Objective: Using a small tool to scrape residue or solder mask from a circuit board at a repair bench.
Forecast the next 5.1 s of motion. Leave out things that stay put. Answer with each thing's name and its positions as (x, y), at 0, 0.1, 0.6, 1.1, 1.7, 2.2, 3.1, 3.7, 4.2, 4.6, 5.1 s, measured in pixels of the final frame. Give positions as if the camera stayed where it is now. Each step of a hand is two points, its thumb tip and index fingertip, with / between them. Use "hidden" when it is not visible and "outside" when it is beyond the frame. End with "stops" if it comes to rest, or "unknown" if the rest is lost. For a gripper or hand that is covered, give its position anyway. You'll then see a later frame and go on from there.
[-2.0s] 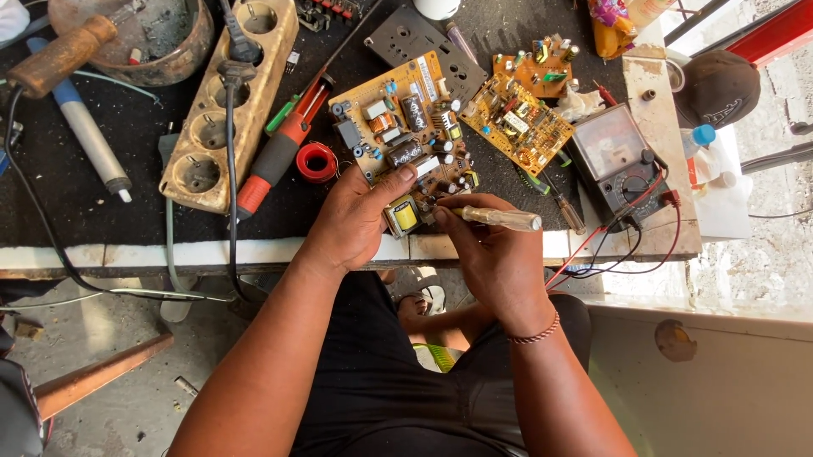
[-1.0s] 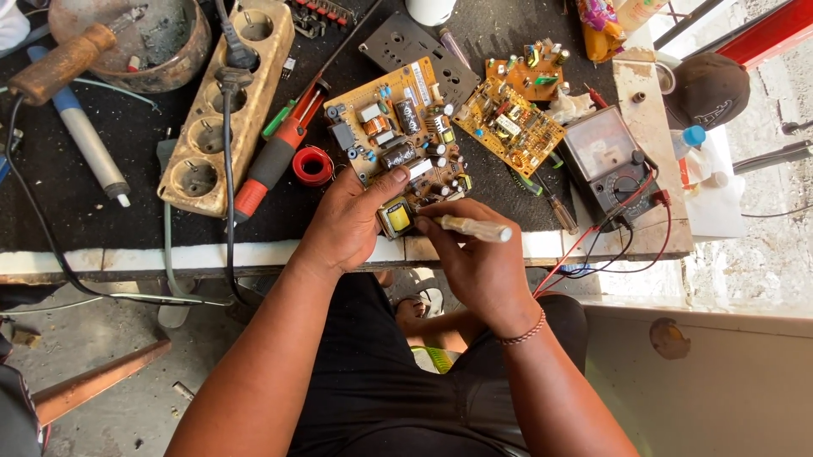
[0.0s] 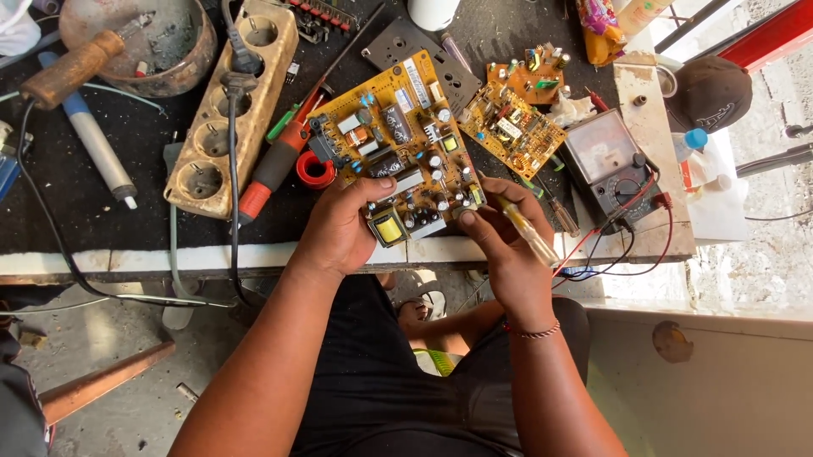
large yellow-brown power supply circuit board: (398, 150) (399, 150) (409, 166) (430, 136) (446, 164) (456, 184) (443, 193) (420, 157) (432, 211) (424, 243) (427, 235)
small screwdriver with clear yellowish handle: (521, 226) (523, 227) (528, 236) (498, 240) (544, 260) (577, 237) (547, 248) (517, 256) (565, 233) (544, 222) (524, 224)
left hand: (400, 180)/(395, 149) (402, 179)/(399, 147) (401, 192)/(404, 161) (389, 201)/(386, 137) (378, 180)/(385, 164) (391, 166)/(406, 150) (398, 156)/(398, 134) (419, 181)/(414, 145) (424, 204)/(431, 159) (429, 245)/(457, 191) (432, 235)/(456, 189)
right hand: (462, 217)/(485, 188) (459, 217)/(480, 188) (475, 226)/(482, 201) (460, 231)/(465, 211) (500, 233)/(502, 231) (517, 217)/(537, 208) (511, 205)/(512, 185) (481, 219)/(479, 198) (499, 206)/(517, 200) (478, 209)/(492, 207) (461, 206)/(477, 203)

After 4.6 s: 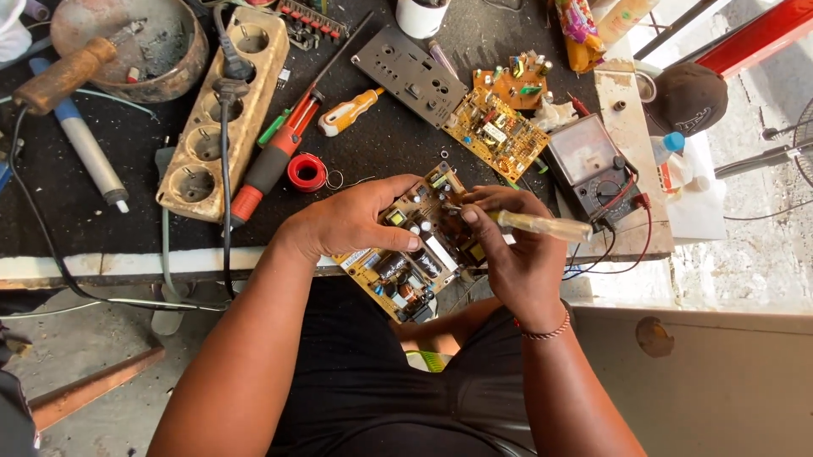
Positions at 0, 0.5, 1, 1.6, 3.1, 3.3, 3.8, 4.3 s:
small screwdriver with clear yellowish handle: (526, 222) (507, 225) (491, 234) (488, 235) (487, 244) (485, 247) (493, 254) (491, 250)
right hand: (463, 210)/(477, 208) (447, 208)/(462, 205) (437, 213)/(449, 208) (439, 212)/(448, 203) (439, 215)/(446, 206) (435, 218)/(442, 209) (438, 226)/(446, 215) (443, 221)/(450, 210)

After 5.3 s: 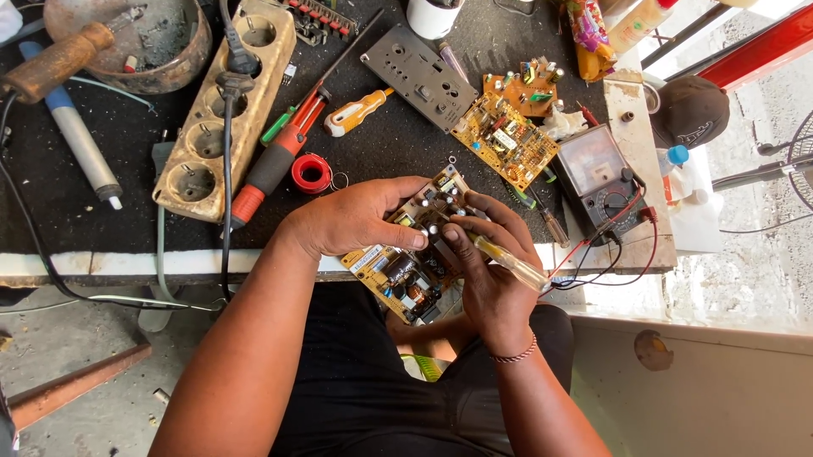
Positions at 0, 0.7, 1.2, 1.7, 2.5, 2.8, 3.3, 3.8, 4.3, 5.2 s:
small screwdriver with clear yellowish handle: (500, 255) (502, 256) (504, 255) (506, 253) (504, 260) (493, 274) (488, 269) (489, 264) (495, 268) (496, 266)

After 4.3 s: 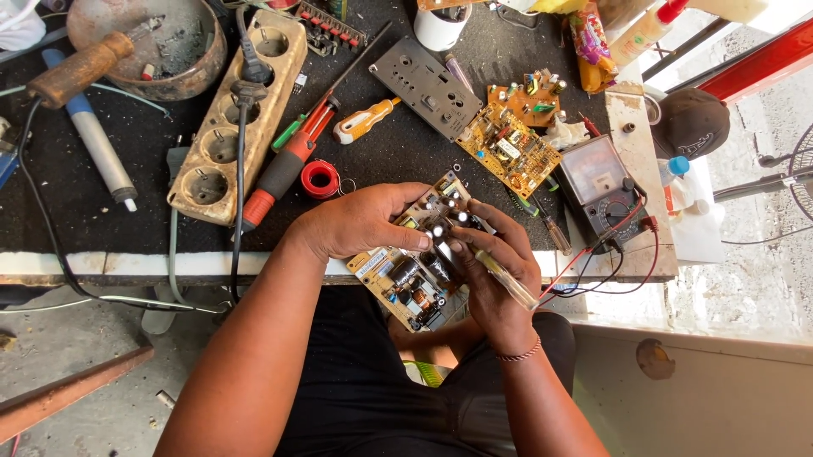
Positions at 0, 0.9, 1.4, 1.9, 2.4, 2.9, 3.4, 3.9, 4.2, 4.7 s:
small screwdriver with clear yellowish handle: (498, 273) (499, 271) (493, 272) (512, 275) (497, 279) (512, 270) (509, 264) (506, 262) (515, 267) (509, 263)
left hand: (429, 247)/(450, 203) (430, 248)/(454, 201) (431, 241)/(448, 192) (437, 243)/(438, 205) (439, 239)/(438, 207) (441, 233)/(440, 171) (440, 233)/(440, 173) (438, 231)/(435, 173) (443, 234)/(437, 174) (442, 234)/(443, 173)
right hand: (454, 239)/(455, 225) (458, 237)/(462, 223) (457, 235)/(465, 220) (468, 241)/(473, 227) (461, 244)/(464, 229) (470, 241)/(473, 227) (467, 239)/(470, 224) (463, 238)/(465, 221) (473, 237)/(476, 224) (462, 239)/(472, 232)

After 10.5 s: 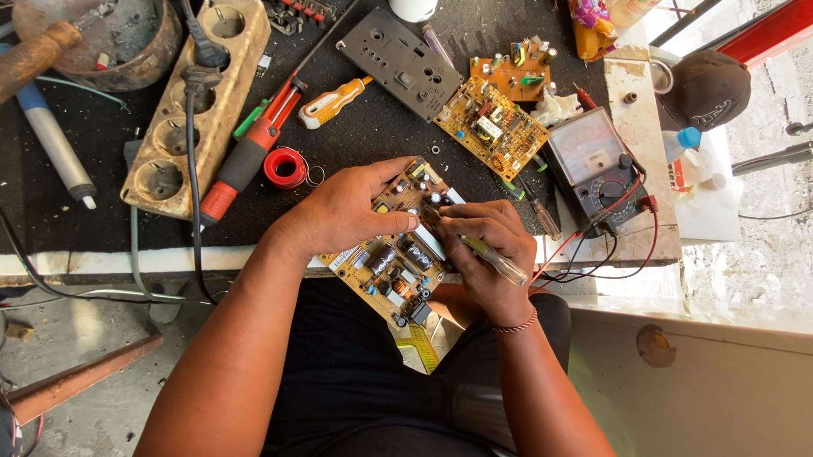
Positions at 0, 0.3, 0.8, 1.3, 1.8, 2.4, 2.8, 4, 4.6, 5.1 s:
large yellow-brown power supply circuit board: (398, 242) (400, 244) (397, 243) (398, 243) (399, 242) (399, 243) (400, 244) (400, 243) (405, 242) (418, 254)
small screwdriver with clear yellowish handle: (484, 251) (490, 255) (492, 255) (494, 248) (493, 249) (496, 244) (498, 244) (498, 246) (492, 256) (491, 272)
left hand: (418, 224)/(420, 155) (420, 224)/(422, 156) (417, 224)/(420, 156) (417, 222)/(421, 156) (416, 222)/(420, 156) (417, 223)/(421, 156) (417, 224)/(419, 156) (416, 225)/(418, 157) (415, 230)/(414, 156) (407, 255)/(371, 167)
right hand: (440, 227)/(442, 229) (441, 229)/(444, 229) (443, 228)/(446, 228) (448, 223)/(453, 222) (446, 223)/(452, 223) (452, 220)/(456, 218) (450, 219)/(455, 217) (451, 223)/(458, 218) (441, 234)/(450, 228) (436, 241)/(449, 237)

